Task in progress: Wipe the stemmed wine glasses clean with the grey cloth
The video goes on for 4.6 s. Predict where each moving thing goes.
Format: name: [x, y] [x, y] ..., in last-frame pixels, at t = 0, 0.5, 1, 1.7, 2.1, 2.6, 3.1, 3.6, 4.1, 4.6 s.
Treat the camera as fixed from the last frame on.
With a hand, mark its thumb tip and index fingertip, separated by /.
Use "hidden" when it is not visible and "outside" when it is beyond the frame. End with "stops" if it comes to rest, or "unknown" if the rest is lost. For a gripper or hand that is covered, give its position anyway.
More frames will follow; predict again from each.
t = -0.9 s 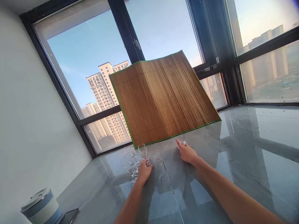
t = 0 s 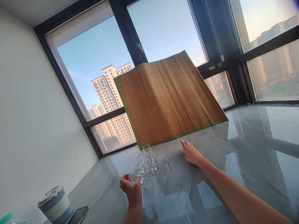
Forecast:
grey cloth: [189, 146] [183, 150] [178, 152] [168, 156] [170, 151] [164, 159] [164, 159] [168, 167] [166, 150] [173, 151]
clear stemmed wine glass: [137, 173] [136, 172] [163, 165] [155, 166] [157, 167] [160, 165] [162, 164] [165, 168] [166, 162] [168, 160]
left hand: [136, 175]/[128, 176] [140, 173]/[137, 172] [164, 167]/[165, 164] [157, 165]/[156, 162] [158, 167]/[158, 163] [160, 172]/[161, 165] [160, 173]/[161, 165] [161, 175]/[163, 167] [163, 172]/[161, 162] [164, 170]/[163, 160]
right hand: [189, 153]/[180, 140] [187, 153]/[180, 141] [184, 156]/[180, 146] [169, 159]/[160, 140] [169, 152]/[165, 136] [166, 160]/[160, 147] [167, 158]/[162, 152] [176, 173]/[162, 159] [168, 153]/[162, 143] [176, 152]/[170, 144]

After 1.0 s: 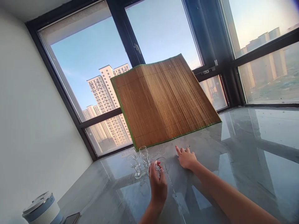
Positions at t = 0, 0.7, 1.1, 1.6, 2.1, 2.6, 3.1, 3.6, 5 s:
grey cloth: [175, 153] [165, 157] [166, 152] [160, 160] [161, 161] [164, 169] [162, 151] [169, 152] [168, 148]
clear stemmed wine glass: [160, 167] [152, 168] [153, 169] [156, 167] [157, 167] [160, 171] [161, 164] [163, 163] [160, 163]
left hand: [160, 169]/[161, 166] [154, 167]/[153, 164] [154, 169]/[154, 165] [156, 174]/[158, 167] [156, 175]/[157, 167] [157, 177]/[160, 169] [159, 174]/[158, 164] [160, 172]/[160, 161] [164, 169]/[162, 162]
right hand: [180, 157]/[176, 147] [165, 161]/[157, 142] [165, 153]/[162, 137] [162, 162]/[156, 149] [163, 159]/[159, 154] [172, 175]/[158, 160] [164, 154]/[159, 145] [173, 154]/[166, 145] [169, 149]/[166, 141]

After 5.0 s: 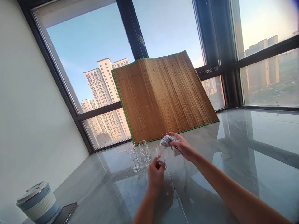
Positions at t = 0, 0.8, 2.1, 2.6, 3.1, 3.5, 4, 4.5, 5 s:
grey cloth: [169, 142] [162, 154] [176, 148] [192, 132] [171, 138] [166, 143] [166, 143] [163, 148] [167, 146]
clear stemmed wine glass: [162, 156] [158, 151] [171, 142] [171, 140] stops
clear stemmed wine glass: [146, 156] [146, 156] [146, 156] [146, 156] [148, 155] [153, 153] [154, 152] [156, 157] [160, 154]
left hand: [164, 163]/[162, 156] [164, 160]/[158, 150] [149, 162]/[146, 162] [152, 160]/[148, 158] [154, 160]/[153, 163] [155, 158]/[155, 163] [156, 158]/[158, 159] [155, 163]/[156, 164] [157, 162]/[158, 161]
right hand: [171, 143]/[167, 135] [161, 160]/[161, 150] [173, 147]/[177, 140] [187, 133]/[200, 128] [168, 140]/[175, 129] [163, 146]/[168, 133] [164, 146]/[165, 134] [163, 151]/[159, 140] [170, 148]/[165, 136]

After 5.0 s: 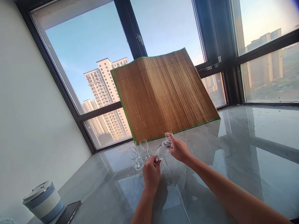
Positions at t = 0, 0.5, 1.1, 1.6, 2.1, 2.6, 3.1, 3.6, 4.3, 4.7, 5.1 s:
grey cloth: [167, 144] [167, 156] [166, 146] [162, 160] [162, 159] [172, 156] [177, 160] [180, 159] [184, 156] [195, 133] [163, 144]
clear stemmed wine glass: [161, 153] [160, 157] [151, 154] [154, 155] [159, 151] [169, 146] [168, 146] [170, 146] [174, 146] stops
clear stemmed wine glass: [135, 157] [135, 157] [135, 157] [135, 157] [135, 157] [135, 157] [135, 157] [135, 157] [134, 156] [135, 157] [141, 154]
left hand: [158, 161]/[159, 159] [154, 163]/[157, 158] [153, 160]/[155, 159] [154, 154]/[155, 151] [151, 156]/[153, 154] unknown
right hand: [170, 146]/[165, 135] [167, 151]/[160, 144] [164, 150]/[162, 137] [158, 161]/[155, 147] [160, 160]/[161, 149] [170, 154]/[174, 142] [173, 154]/[171, 142] unknown

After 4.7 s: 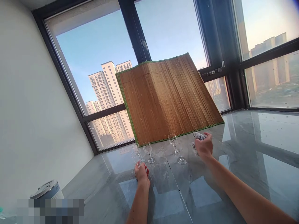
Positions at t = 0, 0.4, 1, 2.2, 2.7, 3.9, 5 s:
grey cloth: [199, 137] [167, 147] [163, 154] [167, 169] [167, 156] [168, 173] [168, 153]
clear stemmed wine glass: [139, 159] [146, 157] [158, 159] [156, 162] [149, 156] [159, 159] [160, 158]
left hand: [144, 163]/[139, 161] [149, 163]/[146, 162] [153, 169]/[155, 162] [154, 166]/[155, 162] [155, 164]/[151, 158] [162, 160]/[162, 155] [159, 160]/[157, 159]
right hand: [197, 139]/[204, 133] [172, 153]/[168, 140] [170, 157]/[162, 148] [163, 163]/[157, 152] [165, 151]/[166, 141] [161, 166]/[159, 154] [168, 156]/[170, 143]

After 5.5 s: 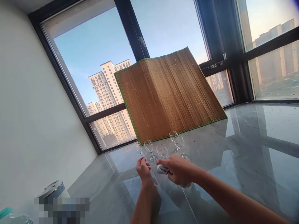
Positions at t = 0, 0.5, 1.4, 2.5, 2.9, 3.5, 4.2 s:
grey cloth: [163, 169] [169, 171] [169, 165] [176, 176] [163, 158] [163, 154] [165, 162]
clear stemmed wine glass: [163, 156] [165, 154] [165, 149] [165, 142] stops
clear stemmed wine glass: [150, 149] [150, 149] [150, 149] [149, 150] [149, 153] [155, 158] [156, 161]
left hand: [145, 158]/[145, 158] [147, 158]/[148, 159] [150, 158]/[151, 159] [154, 156]/[150, 153] [157, 157]/[155, 158] [154, 166]/[153, 161] [156, 163]/[157, 162]
right hand: [171, 174]/[158, 164] [174, 175]/[163, 166] [174, 169]/[168, 163] [170, 165]/[164, 155] [165, 162]/[160, 147] [164, 155]/[160, 143] [166, 162]/[157, 150]

